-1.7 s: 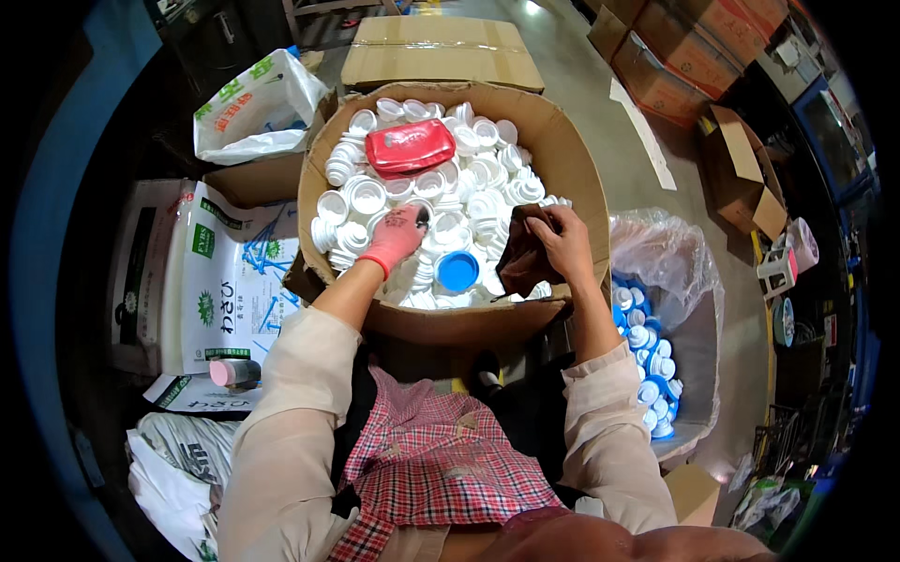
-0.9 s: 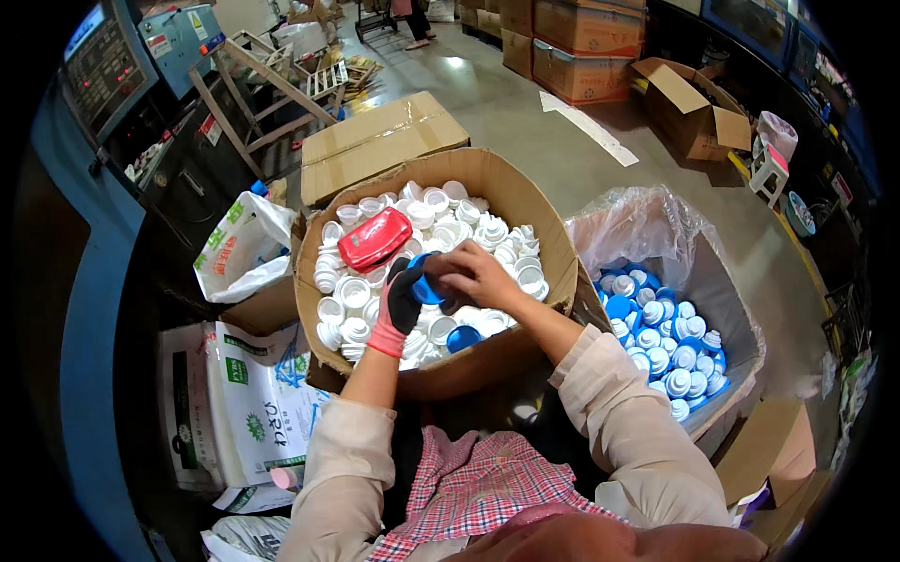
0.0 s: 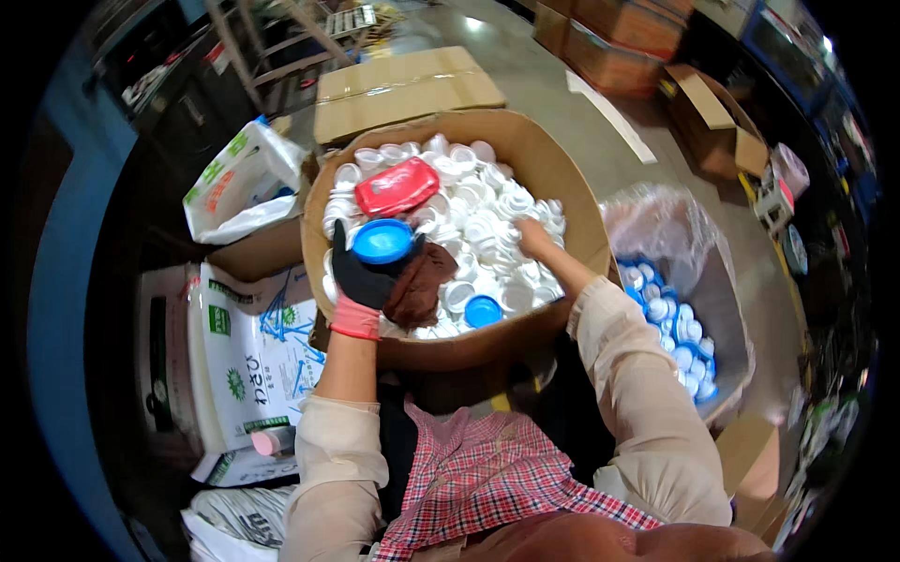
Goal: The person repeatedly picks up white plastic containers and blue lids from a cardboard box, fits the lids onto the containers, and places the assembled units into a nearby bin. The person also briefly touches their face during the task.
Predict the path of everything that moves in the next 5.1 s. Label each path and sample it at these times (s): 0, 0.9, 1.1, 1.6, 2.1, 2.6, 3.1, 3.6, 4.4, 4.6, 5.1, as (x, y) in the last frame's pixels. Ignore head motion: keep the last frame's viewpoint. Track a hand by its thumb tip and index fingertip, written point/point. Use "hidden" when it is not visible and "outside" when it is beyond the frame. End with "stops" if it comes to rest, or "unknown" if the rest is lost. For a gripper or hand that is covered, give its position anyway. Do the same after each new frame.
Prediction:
brown cloth: (420, 284) (435, 300) (442, 286) (425, 292) (407, 298) (388, 304) (389, 303) (399, 297) (451, 291) (449, 287) (423, 301)
blue plastic lid: (382, 242) (438, 239) (432, 235) (455, 255) (440, 243) (443, 247) (446, 248) (465, 256) hidden hidden hidden
white ribbed plastic container: hidden (477, 229) (502, 233) (488, 303) (492, 243) (461, 252) (462, 252) (471, 270) hidden hidden hidden
left hand: (335, 224)/(387, 210) (459, 241)/(445, 205) (416, 230)/(420, 200) (461, 258)/(455, 225) (430, 241)/(451, 206) (472, 266)/(445, 214) (467, 265)/(449, 215) (468, 276)/(465, 224) (434, 250)/(445, 230) (452, 247)/(456, 228) (438, 243)/(437, 235)
right hand: (519, 241)/(512, 229) (488, 261)/(491, 222) (500, 260)/(494, 211) (507, 319)/(475, 285) (493, 280)/(491, 220) (462, 283)/(467, 225) (460, 289)/(467, 231) (488, 259)/(478, 244) (672, 348)/(688, 353) (674, 316)/(684, 314) (474, 303)/(469, 304)

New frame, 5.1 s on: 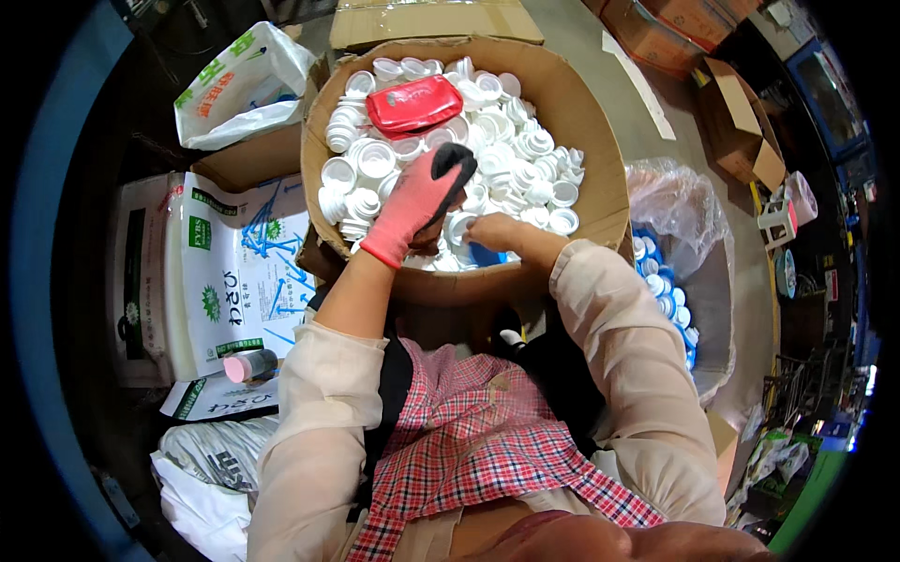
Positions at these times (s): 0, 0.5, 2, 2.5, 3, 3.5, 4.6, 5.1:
brown cloth: (433, 228) (414, 227) hidden hidden (388, 226) (397, 220) (474, 230) (474, 216)
blue plastic lid: (487, 251) (418, 164) (473, 158) (449, 162) (467, 178) (480, 177) (656, 223) hidden
white ribbed plastic container: hidden hidden (495, 231) (541, 178) (494, 186) (495, 189) (649, 229) hidden
left hand: (462, 166)/(459, 157) (405, 158)/(415, 148) (434, 142)/(468, 125) (390, 127)/(464, 118) (438, 157)/(485, 139) (478, 199)/(491, 140) (479, 208)/(489, 184) (500, 215)/(504, 209)
right hand: (477, 239)/(471, 238) (476, 205)/(470, 191) (506, 263)/(499, 209) (553, 220)/(561, 164) (499, 222)/(507, 163) (496, 225)/(508, 166) (659, 233)/(661, 225) (680, 306)/(688, 299)

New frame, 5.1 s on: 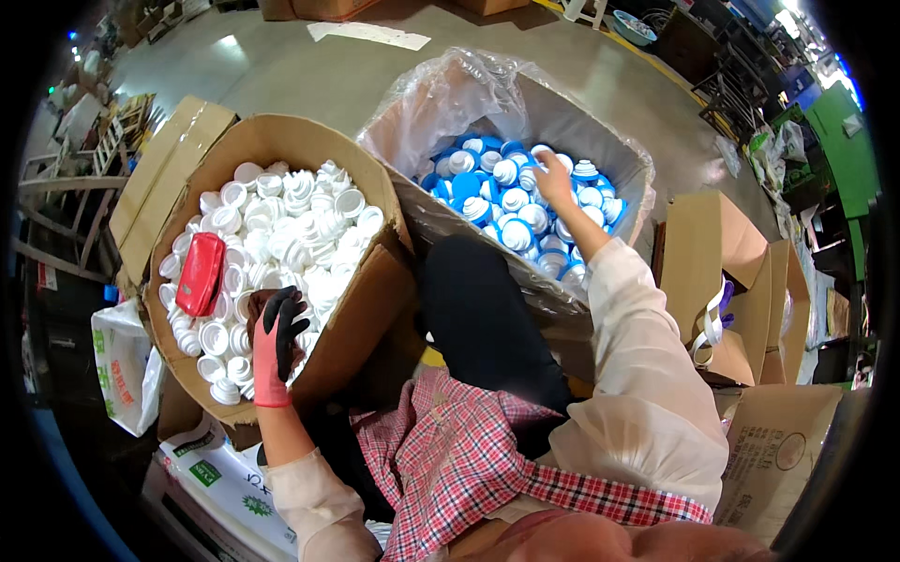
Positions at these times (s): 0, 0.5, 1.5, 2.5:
brown cloth: (273, 326) (275, 335) (246, 345) (261, 352)
left hand: (284, 308)/(291, 293) (284, 312)/(291, 295) (278, 341)/(278, 321) (255, 354)/(253, 338)
right hand: (529, 172)/(532, 157) outside outside (393, 552)/(364, 547)

